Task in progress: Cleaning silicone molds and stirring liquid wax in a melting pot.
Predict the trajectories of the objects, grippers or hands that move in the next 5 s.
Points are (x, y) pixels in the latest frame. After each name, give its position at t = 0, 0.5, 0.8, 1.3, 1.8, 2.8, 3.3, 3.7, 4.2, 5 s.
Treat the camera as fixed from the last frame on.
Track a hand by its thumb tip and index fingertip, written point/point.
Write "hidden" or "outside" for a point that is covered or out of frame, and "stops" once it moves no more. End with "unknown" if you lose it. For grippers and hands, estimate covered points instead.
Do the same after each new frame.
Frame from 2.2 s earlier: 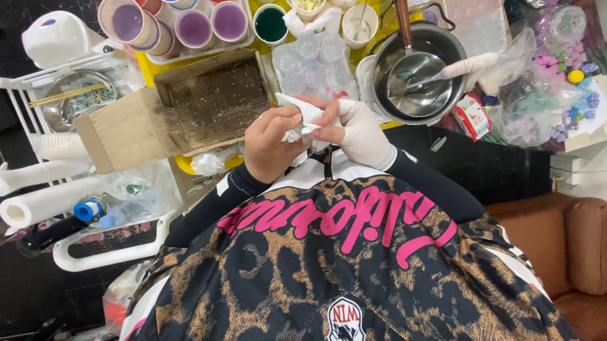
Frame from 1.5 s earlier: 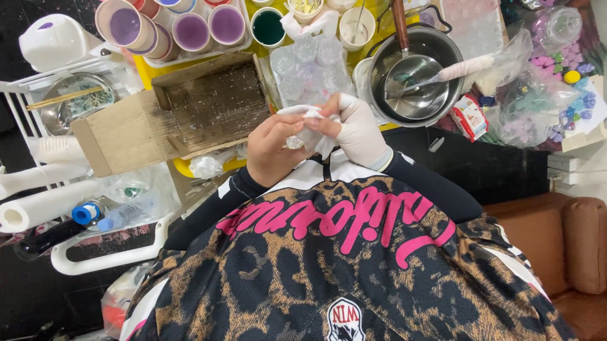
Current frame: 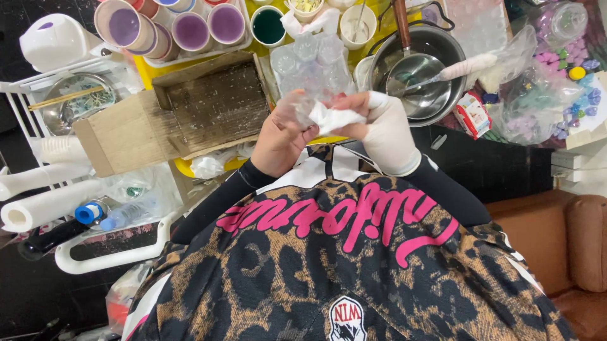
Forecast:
white tissue: (332, 118) (339, 111) (321, 130) (346, 115) (333, 134) (333, 132) (342, 111) (354, 112) (341, 120) (359, 122)
small clear silicone mold: (303, 109) (308, 134) (304, 125) (324, 133) (310, 128) (317, 128) (325, 122) (323, 129) (286, 129) (304, 109)
left hand: (294, 125)/(303, 92) (284, 126)/(324, 128) (311, 135)/(321, 114) (304, 137)/(332, 128) (293, 128)/(326, 118) (299, 106)/(338, 111) (304, 106)/(344, 118) (318, 139)/(330, 111) (293, 149)/(286, 113) (312, 123)/(315, 91)
right hand: (335, 128)/(335, 110) (365, 116)/(339, 101) (325, 141)/(320, 121) (360, 91)/(356, 86) (332, 137)/(323, 118) (316, 153)/(317, 115) (352, 98)/(330, 89) (384, 89)/(354, 78) (365, 97)/(340, 88) (345, 122)/(345, 106)

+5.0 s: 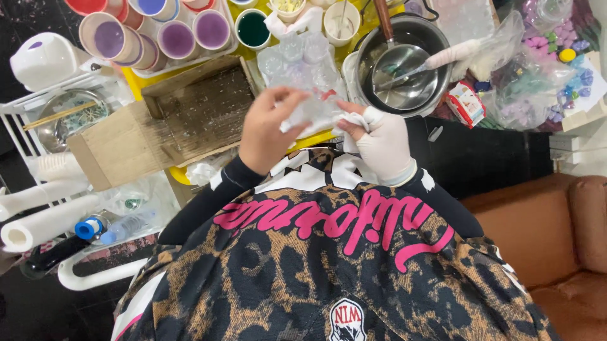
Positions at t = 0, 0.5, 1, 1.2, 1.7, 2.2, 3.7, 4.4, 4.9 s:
white tissue: (353, 121) (372, 133) (364, 130) (357, 126) (306, 124) (245, 141) hidden hidden hidden
small clear silicone mold: (298, 112) (290, 58) hidden hidden hidden hidden hidden hidden hidden
long metal spoon with pale pink handle: (429, 63) (429, 63) (429, 63) (429, 63) (429, 63) (429, 63) (403, 52) (423, 74) (407, 89)
left hand: (306, 125)/(307, 93) (307, 82)/(306, 44) (309, 81)/(303, 44) (314, 80)/(305, 40) (226, 108)/(256, 103) (182, 140)/(209, 132) (334, 53)/(278, 2) (340, 68)/(283, 3) (341, 76)/(281, 6)
right hand: (340, 122)/(339, 105) (372, 127)/(366, 112) (363, 126)/(355, 114) (361, 120)/(352, 107) (302, 121)/(304, 113) (256, 138)/(246, 133) (415, 43)/(433, 19) (450, 67)/(463, 61) (407, 89)/(423, 83)

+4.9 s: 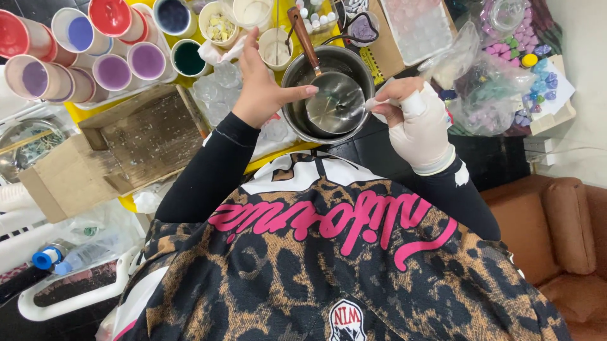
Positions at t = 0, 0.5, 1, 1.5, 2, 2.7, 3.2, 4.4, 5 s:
long metal spoon with pale pink handle: (371, 103) (373, 102) (376, 102) (376, 101) (378, 84) (398, 76) (256, 112) (237, 117) (239, 123)
left hand: (312, 92)/(251, 28) (307, 100)/(254, 33) (301, 104)/(253, 33) (289, 91)/(248, 32) (205, 121)/(246, 42) (162, 126)/(206, 95) (152, 138)/(134, 129) (217, 152)/(169, 120) (219, 152)/(174, 120)
right hand: (371, 104)/(383, 98) (380, 100)/(385, 97) (385, 100)/(389, 97) (386, 97)/(392, 97) (396, 83)/(416, 79) (443, 64)/(443, 64) (257, 112)/(259, 96) (246, 125)/(241, 119) (246, 131)/(243, 124)

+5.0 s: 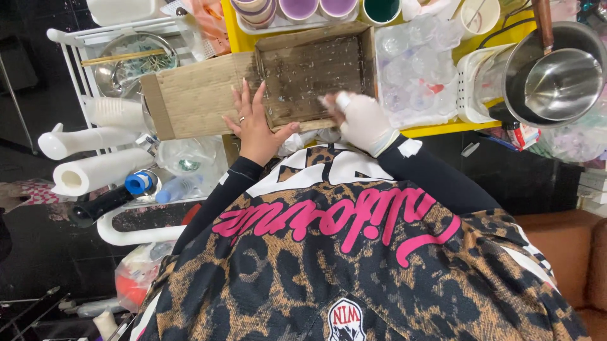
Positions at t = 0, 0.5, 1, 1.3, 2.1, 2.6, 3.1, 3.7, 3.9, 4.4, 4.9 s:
right hand: (333, 111)/(333, 103) (335, 100)/(336, 91) (332, 102)/(329, 95) (338, 112)/(329, 106) (343, 106)/(332, 98) (346, 107)/(328, 101) (332, 101)/(328, 93) (328, 101)/(329, 94) (328, 109)/(331, 102) (328, 100)/(327, 99) (319, 110)/(320, 103)

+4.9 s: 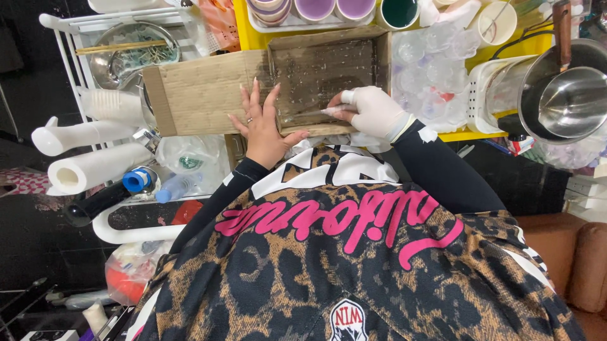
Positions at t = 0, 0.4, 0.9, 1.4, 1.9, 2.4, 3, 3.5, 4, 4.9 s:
long metal spoon with pale pink handle: (329, 112) (332, 116) (338, 106) (345, 98) (333, 111) (350, 98) (359, 109) (358, 114) (362, 111) (364, 94)
left hand: (309, 135)/(277, 88) (309, 136)/(277, 89) (309, 135)/(277, 87) (303, 137)/(293, 133) stops
right hand: (331, 115)/(332, 108) (336, 117)/(338, 115) (342, 108)/(341, 105) (349, 103)/(349, 99) (335, 115)/(335, 110) (355, 102)/(354, 97) (361, 114)/(364, 108) (360, 116)/(364, 110) (365, 114)/(367, 110) (365, 99)/(369, 93)

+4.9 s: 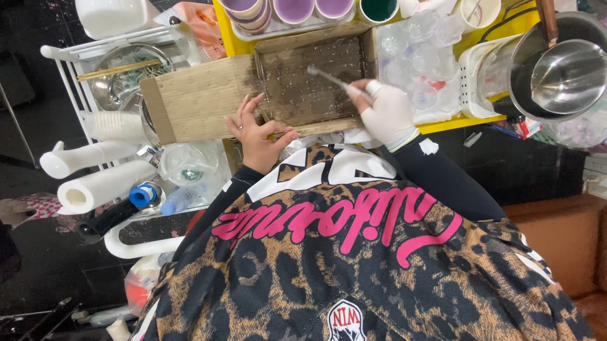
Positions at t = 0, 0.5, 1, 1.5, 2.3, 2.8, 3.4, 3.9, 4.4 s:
long metal spoon with pale pink handle: (349, 88) (358, 85) (377, 85) (394, 90) (389, 96) (381, 87) (401, 93) (381, 87) (387, 87)
right hand: (350, 93)/(354, 86) (360, 90)/(362, 83) (385, 96)/(391, 90) (409, 90)/(410, 91) (395, 94)/(399, 96) (393, 81)/(394, 83) (411, 93)/(415, 95) (388, 83)/(390, 84) (409, 80)/(402, 86)

